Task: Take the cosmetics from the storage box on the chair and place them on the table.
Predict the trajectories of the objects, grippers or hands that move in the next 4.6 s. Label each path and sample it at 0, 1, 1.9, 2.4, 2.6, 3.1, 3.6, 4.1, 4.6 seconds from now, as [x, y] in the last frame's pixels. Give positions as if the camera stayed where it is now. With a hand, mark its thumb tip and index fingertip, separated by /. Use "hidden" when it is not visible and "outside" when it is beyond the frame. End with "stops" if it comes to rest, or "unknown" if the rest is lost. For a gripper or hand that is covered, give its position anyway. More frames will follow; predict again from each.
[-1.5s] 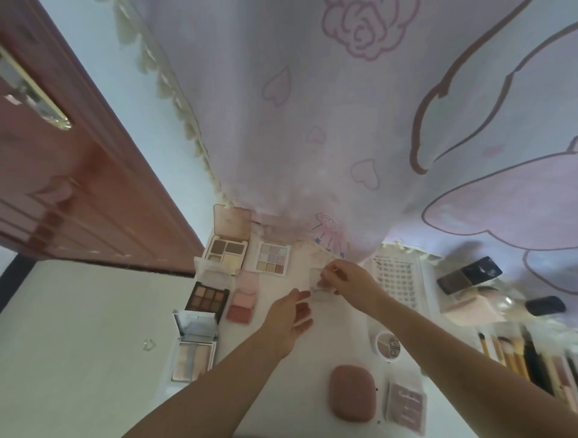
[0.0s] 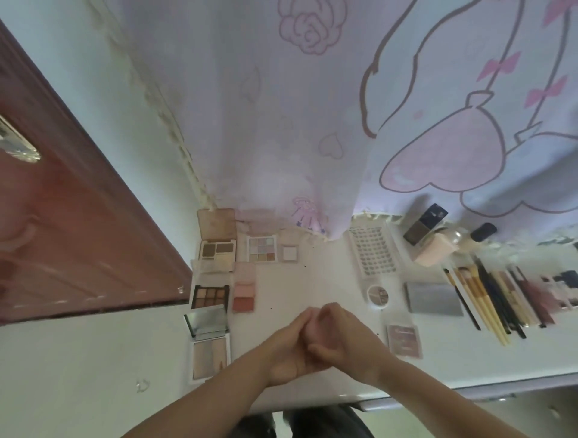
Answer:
rounded pink powder compact: [322, 331] [275, 286] stops
round white concealer pot: [377, 297] hidden [375, 295] [333, 312] [312, 335] [268, 353] [270, 347] [272, 341] [247, 340]
round lid with black lettering: [378, 294] hidden [376, 292] [337, 308] [329, 319] [303, 335] [296, 339] [292, 332] [271, 332]
left hand: [314, 310]/[336, 324] [259, 297]/[276, 306] [360, 292]/[367, 292] [322, 290]/[344, 309] [308, 316]/[328, 333] [283, 355]/[263, 325] [275, 356]/[269, 335] [265, 343]/[258, 318] [306, 348]/[304, 320]
right hand: [310, 347]/[317, 320] [281, 258]/[281, 262] [366, 301]/[367, 291] [335, 318]/[319, 291] [328, 333]/[310, 306] [302, 344]/[300, 315] [295, 348]/[295, 322] [291, 342]/[293, 317] [339, 318]/[334, 306]

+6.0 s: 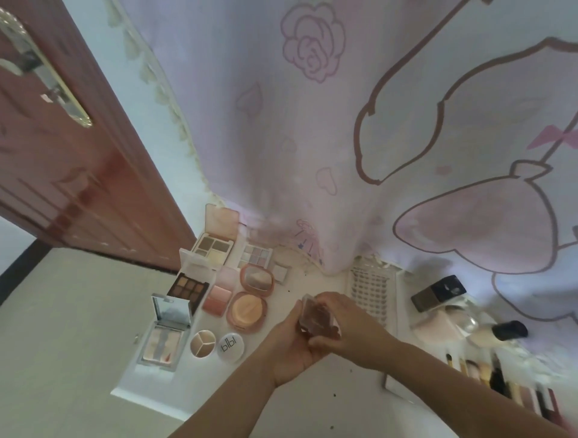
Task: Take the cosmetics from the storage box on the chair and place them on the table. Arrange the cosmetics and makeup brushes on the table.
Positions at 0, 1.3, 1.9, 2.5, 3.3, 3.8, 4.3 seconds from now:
square four-shade reddish palette: [318, 319] [203, 389] [190, 392] stops
clear square palette lid: [320, 317] [250, 392] [207, 360] [202, 358] stops
false eyelash tray: [370, 291] [370, 291] [370, 291] [370, 291] [357, 306] [341, 329] [362, 302]
clear eyelash tray lid: [370, 289] [370, 289] [370, 289] [370, 289] [357, 304] [336, 327] [316, 291]
left hand: [308, 299]/[333, 312] [179, 389]/[196, 391] [181, 415]/[193, 420] [243, 405]/[253, 415] [382, 304]/[335, 281] [347, 341]/[337, 309] [296, 292]/[296, 280]
right hand: [307, 338]/[309, 307] [249, 374]/[247, 393] [211, 344]/[219, 357] [290, 338]/[290, 342] [376, 306]/[369, 299] [345, 321]/[326, 314] [389, 310]/[384, 295]

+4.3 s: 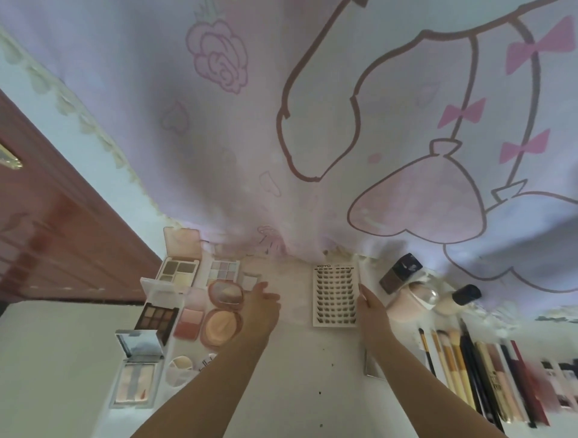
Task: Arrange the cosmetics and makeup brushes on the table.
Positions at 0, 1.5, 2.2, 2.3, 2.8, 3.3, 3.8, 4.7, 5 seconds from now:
silver rectangular powder compact: [371, 363] [372, 373] [290, 364] [294, 368] [281, 365] [267, 356] stops
pale pink cosmetic tube: [406, 306] [406, 306] [406, 306] [406, 306] [406, 306] [406, 306] [406, 306] [383, 336] [368, 353]
pale pink tube cap: hidden hidden hidden hidden hidden hidden hidden [380, 308] [360, 338]
left hand: [268, 299]/[267, 286] [362, 355]/[358, 335] [282, 335]/[296, 340] [290, 343]/[295, 341] [261, 343]/[279, 335] [256, 388]/[263, 385] [254, 388]/[259, 388] [381, 327]/[391, 326] [363, 350]/[361, 337]
right hand: [360, 298]/[354, 285] [358, 375]/[362, 353] [296, 363]/[295, 363] [283, 363]/[292, 358] [281, 351]/[288, 352] [269, 322]/[271, 329] [272, 323]/[271, 310] [395, 348]/[385, 333] [366, 310]/[378, 340]

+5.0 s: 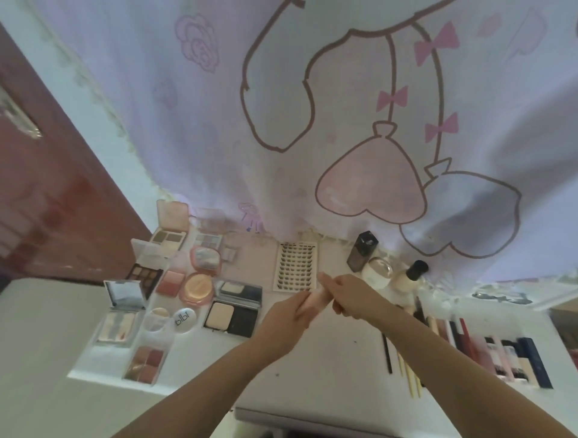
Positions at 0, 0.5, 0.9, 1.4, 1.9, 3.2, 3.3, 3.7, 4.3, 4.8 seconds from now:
pale pink cosmetic tube: [313, 302] [224, 376] [193, 377] [189, 354] [181, 354] stops
pale pink tube cap: [311, 295] [252, 345] [238, 359] [213, 354] hidden hidden hidden hidden hidden [210, 352]
dark square foundation bottle: [359, 256] [359, 256] [359, 256] [359, 256] [359, 256] [253, 309] [248, 302] [230, 347] stops
square black bottle cap: [367, 242] [367, 242] [367, 242] [367, 242] [367, 242] [352, 280] [345, 283] [287, 342] [255, 348] [255, 348]
left hand: [313, 306]/[315, 298] [241, 362]/[246, 367] [193, 375]/[193, 362] [186, 364]/[182, 341] [305, 306]/[314, 281] [265, 319]/[260, 310] [254, 313]/[247, 309] [242, 356]/[233, 337] [238, 355]/[227, 317] [357, 289]/[354, 270]
right hand: [318, 271]/[327, 298] [264, 341]/[247, 338] [239, 354]/[244, 344] [226, 352]/[232, 348] [340, 281]/[334, 284] [342, 282]/[339, 283] [341, 288]/[336, 279] [284, 349]/[289, 335] [263, 354]/[265, 326] [375, 262]/[377, 254]

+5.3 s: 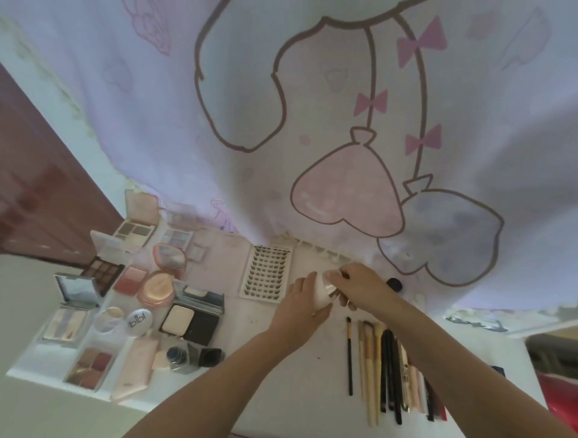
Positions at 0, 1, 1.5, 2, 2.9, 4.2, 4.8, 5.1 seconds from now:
rounded white cosmetic bottle: [321, 292] [258, 342] [248, 313] [247, 314] [238, 321] stops
shiny silver bottle cap: [333, 286] [281, 318] [289, 317] [265, 321] stops
beige foundation bottle: [377, 298] [377, 298] [377, 298] [377, 298] [376, 299] [297, 292] [298, 270] [295, 267]
black cap with applicator wand: [394, 285] [394, 285] [394, 285] [394, 285] [388, 286] [327, 288] [336, 261] [331, 258]
left hand: [329, 302]/[315, 269] [264, 336]/[274, 335] [248, 319]/[247, 303] [233, 313]/[239, 299] [380, 312]/[377, 297] [309, 315]/[303, 286] [314, 287]/[312, 258] [313, 283]/[306, 258]
right hand: [326, 270]/[330, 287] [276, 328]/[274, 326] [283, 324]/[290, 318] [263, 317]/[266, 310] [386, 286]/[390, 290] [319, 263]/[328, 290] [329, 244]/[329, 260] [326, 245]/[322, 246]

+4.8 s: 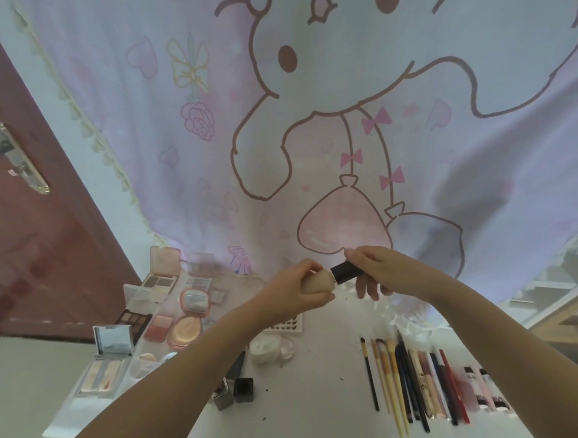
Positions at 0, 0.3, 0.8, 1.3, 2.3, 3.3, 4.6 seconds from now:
black cap with applicator wand: [346, 271] [342, 269] [360, 254] [369, 247] [335, 291] [329, 290] [329, 290]
thin black brush with gold ferrule: [369, 375] [369, 375] [369, 375] [369, 375] [369, 375] [371, 365] [283, 358]
slim yellow makeup brush: [382, 378] [382, 378] [382, 378] [382, 378] hidden [380, 367] hidden
left hand: [333, 294]/[327, 273] [331, 291]/[322, 273] [336, 292]/[327, 275] [333, 297]/[326, 279] [321, 289]/[315, 283] [366, 353]/[354, 357] [313, 374]/[306, 361]
right hand: [339, 256]/[340, 271] [337, 258]/[334, 261] [354, 243]/[355, 252] [362, 236]/[363, 248] [331, 296]/[331, 286] [382, 357]/[381, 363] [340, 361]/[347, 373]

